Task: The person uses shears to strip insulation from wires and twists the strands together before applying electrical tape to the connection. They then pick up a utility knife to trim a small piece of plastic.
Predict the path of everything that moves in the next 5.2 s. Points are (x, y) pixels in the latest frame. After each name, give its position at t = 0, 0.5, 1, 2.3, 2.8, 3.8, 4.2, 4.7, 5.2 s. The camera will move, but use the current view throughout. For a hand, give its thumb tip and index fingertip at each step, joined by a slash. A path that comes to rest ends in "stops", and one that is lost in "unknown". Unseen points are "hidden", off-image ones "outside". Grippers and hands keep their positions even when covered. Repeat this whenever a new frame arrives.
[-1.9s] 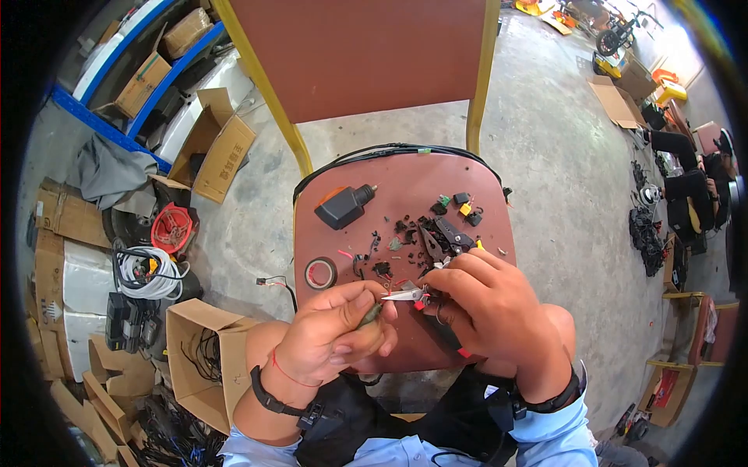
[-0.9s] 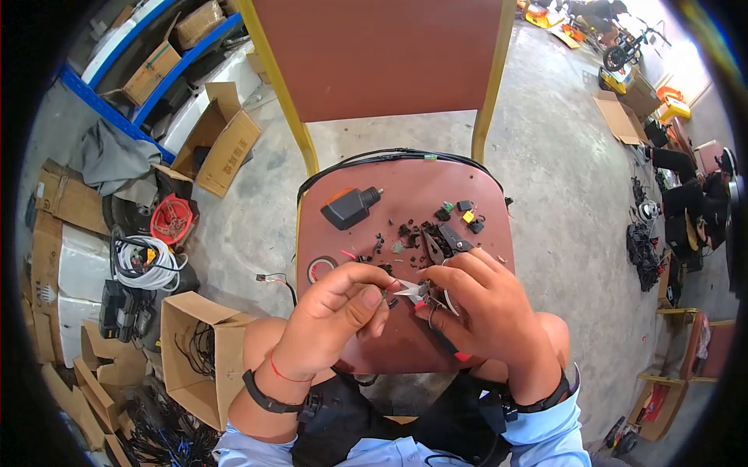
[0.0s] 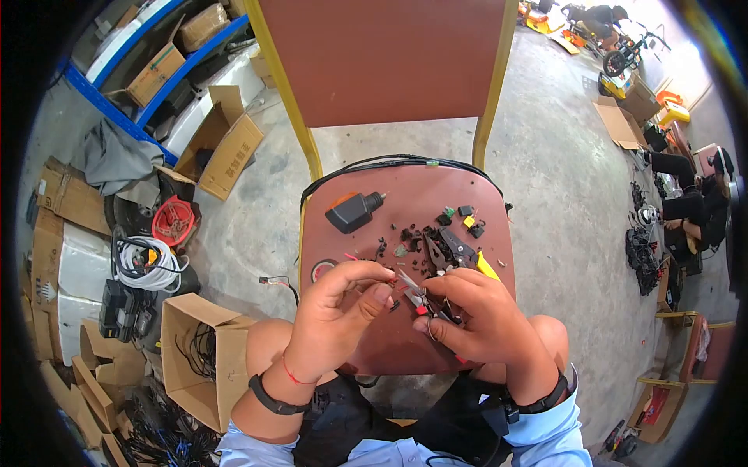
small silver scissors: (420, 293) (417, 298) (418, 299) (415, 306) (416, 308) (432, 273) (413, 286) stops
left hand: (388, 297)/(390, 274) (391, 292)/(390, 275) (394, 297)/(394, 278) (389, 298)/(390, 284) (379, 289)/(385, 279) (371, 275)/(380, 265) (380, 271)/(382, 257) (395, 287)/(395, 268) (394, 285)/(393, 270)
right hand: (424, 327)/(424, 290) (422, 329)/(422, 289) (423, 332)/(422, 289) (415, 341)/(418, 311) (411, 336)/(419, 316) (418, 302)/(425, 276) (409, 321)/(415, 278) (410, 313)/(416, 271) (409, 315)/(416, 276)

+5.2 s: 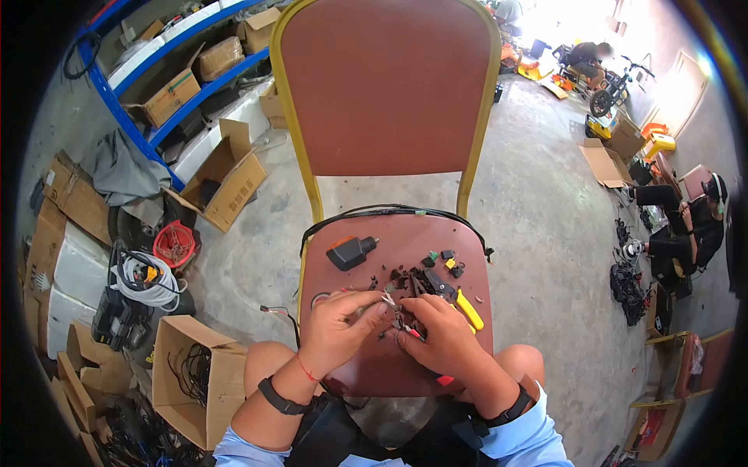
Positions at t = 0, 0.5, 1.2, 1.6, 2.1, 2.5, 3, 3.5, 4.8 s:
small silver scissors: (397, 309) (392, 321) (393, 324) (429, 309) (487, 279) (453, 279) (456, 284) hidden hidden
small green circuit board piece: (380, 302) (360, 313) (375, 303) (376, 310) (379, 310) (379, 304) hidden hidden hidden
left hand: (383, 310)/(383, 298) (377, 311)/(375, 302) (380, 305)/(379, 300) (377, 310)/(377, 305) (382, 316)/(383, 312) (380, 306)/(377, 298) (415, 321)/(413, 313) (419, 314)/(419, 306) (390, 313)/(385, 307)
right hand: (395, 335)/(401, 304) (389, 344)/(397, 321) (391, 342)/(395, 333) (415, 319)/(413, 316) (470, 283)/(471, 268) (448, 296)/(452, 278) (462, 297)/(467, 279) (467, 304)/(473, 300) (398, 324)/(411, 313)

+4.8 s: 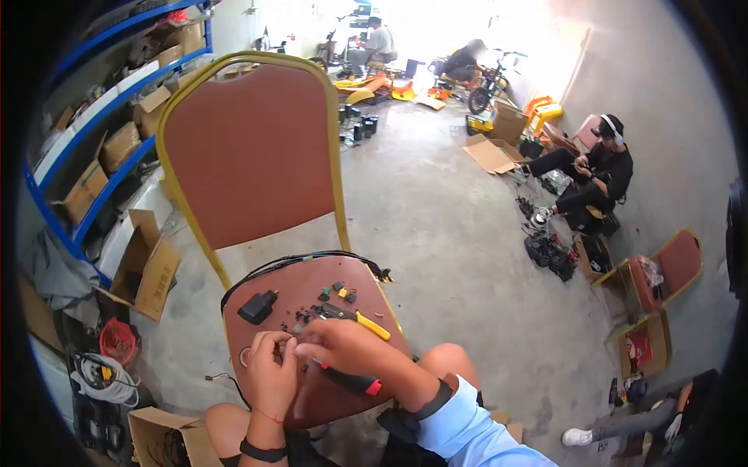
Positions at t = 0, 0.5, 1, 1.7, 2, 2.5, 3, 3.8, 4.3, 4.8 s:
small green circuit board piece: hidden hidden hidden (291, 338) (290, 340) (291, 343) (285, 349) (279, 350) (281, 355) (268, 337)
left hand: (290, 343)/(286, 340) (303, 355)/(288, 345) (307, 358)/(292, 351) (289, 346)/(288, 338) (286, 345)/(287, 338) (287, 348)/(289, 342) (280, 350)/(283, 349) (275, 351)/(275, 352) (277, 355)/(276, 354) (270, 342)/(265, 331)
right hand: (299, 350)/(310, 340) (300, 343)/(303, 344) (300, 342)/(307, 348) (297, 326)/(297, 338) (299, 339)/(300, 354) (298, 344)/(300, 359) (295, 342)/(294, 358) (284, 352)/(288, 359) (292, 354)/(292, 365) (349, 325)/(347, 322)

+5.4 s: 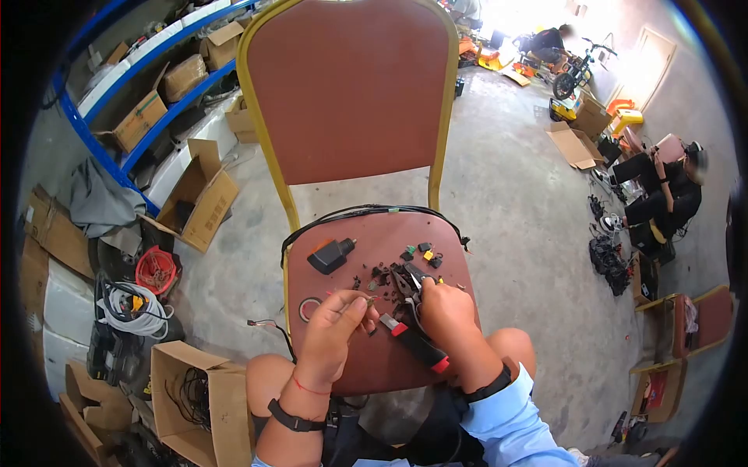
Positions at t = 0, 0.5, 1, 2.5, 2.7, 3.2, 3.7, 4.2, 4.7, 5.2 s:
small silver scissors: (418, 287) (410, 279) (377, 309) (374, 312) stops
small green circuit board piece: (368, 300) (352, 302) (357, 303) (356, 315) stops
left hand: (359, 302)/(369, 300) (341, 302)/(354, 296) (343, 301)/(345, 286) (355, 312)/(356, 309) (354, 314)/(356, 310) (354, 317)/(354, 315) (358, 312)/(357, 307) (356, 313)/(355, 306) (358, 317)/(358, 312) (356, 316)/(357, 313)
right hand: (429, 301)/(432, 295) (408, 289)/(399, 274) (374, 341)/(374, 296) (379, 342)/(377, 301) (379, 344)/(378, 307) (384, 344)/(384, 313) (390, 333)/(388, 311) (389, 335)/(384, 312) (385, 340)/(384, 307) (387, 336)/(391, 316)

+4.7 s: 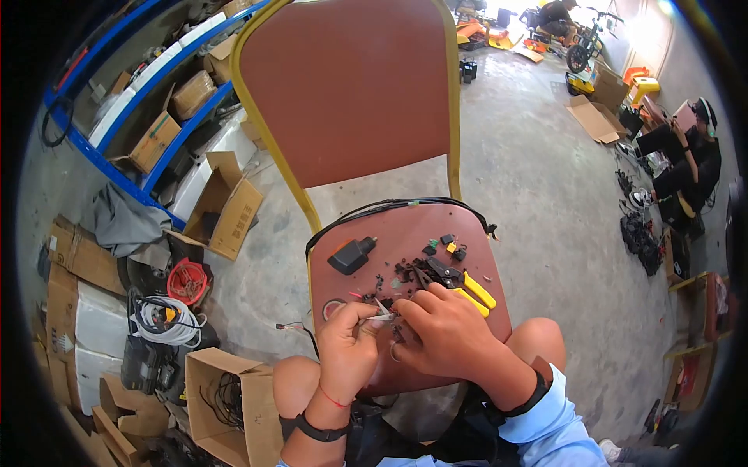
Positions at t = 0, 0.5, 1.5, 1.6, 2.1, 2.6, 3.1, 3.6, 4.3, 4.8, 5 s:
right hand: (402, 342)/(399, 308) (404, 338)/(407, 317) (411, 339)/(400, 302) (410, 338)/(401, 302) (409, 334)/(402, 309) (409, 337)/(399, 306) (405, 337)/(402, 306) (407, 333)/(405, 316) (397, 349)/(391, 324) (396, 348)/(390, 322) (399, 335)/(394, 308)

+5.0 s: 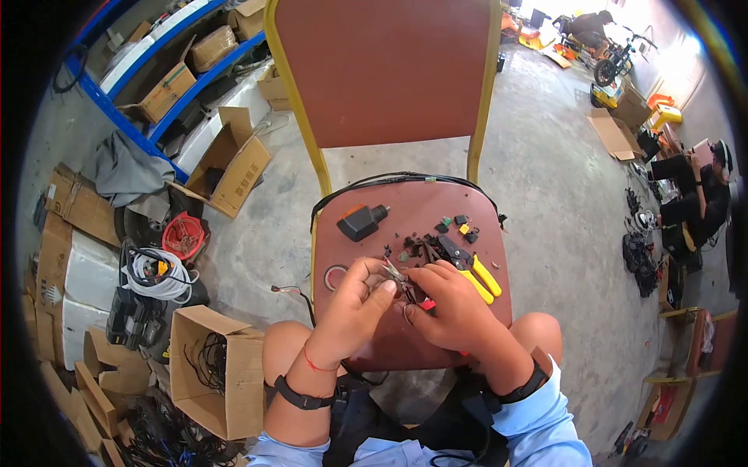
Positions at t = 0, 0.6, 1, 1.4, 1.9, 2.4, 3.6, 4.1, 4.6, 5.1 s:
small silver scissors: (402, 283) (401, 281) (399, 283) (396, 285) (395, 284) (398, 284) (400, 308) (403, 313) (407, 335) (394, 313)
small green circuit board piece: (389, 278) (390, 278) (385, 276) (379, 277) (378, 281) (381, 275) (368, 292) (373, 297) (385, 309) (388, 273)
left hand: (393, 284)/(395, 273) (393, 288)/(394, 269) (384, 288)/(388, 275) (372, 288)/(378, 278) (379, 289)/(384, 288) (380, 286)/(381, 277) (366, 295)/(374, 297) (377, 298)/(377, 295) (393, 311)/(397, 303) (380, 281)/(386, 265)
right hand: (408, 309)/(407, 280) (403, 309)/(410, 268) (399, 310)/(412, 279) (397, 309)/(408, 288) (404, 310)/(408, 282) (402, 308)/(413, 284) (403, 331)/(392, 327) (435, 323)/(388, 345) (455, 333)/(395, 373) (408, 317)/(376, 315)

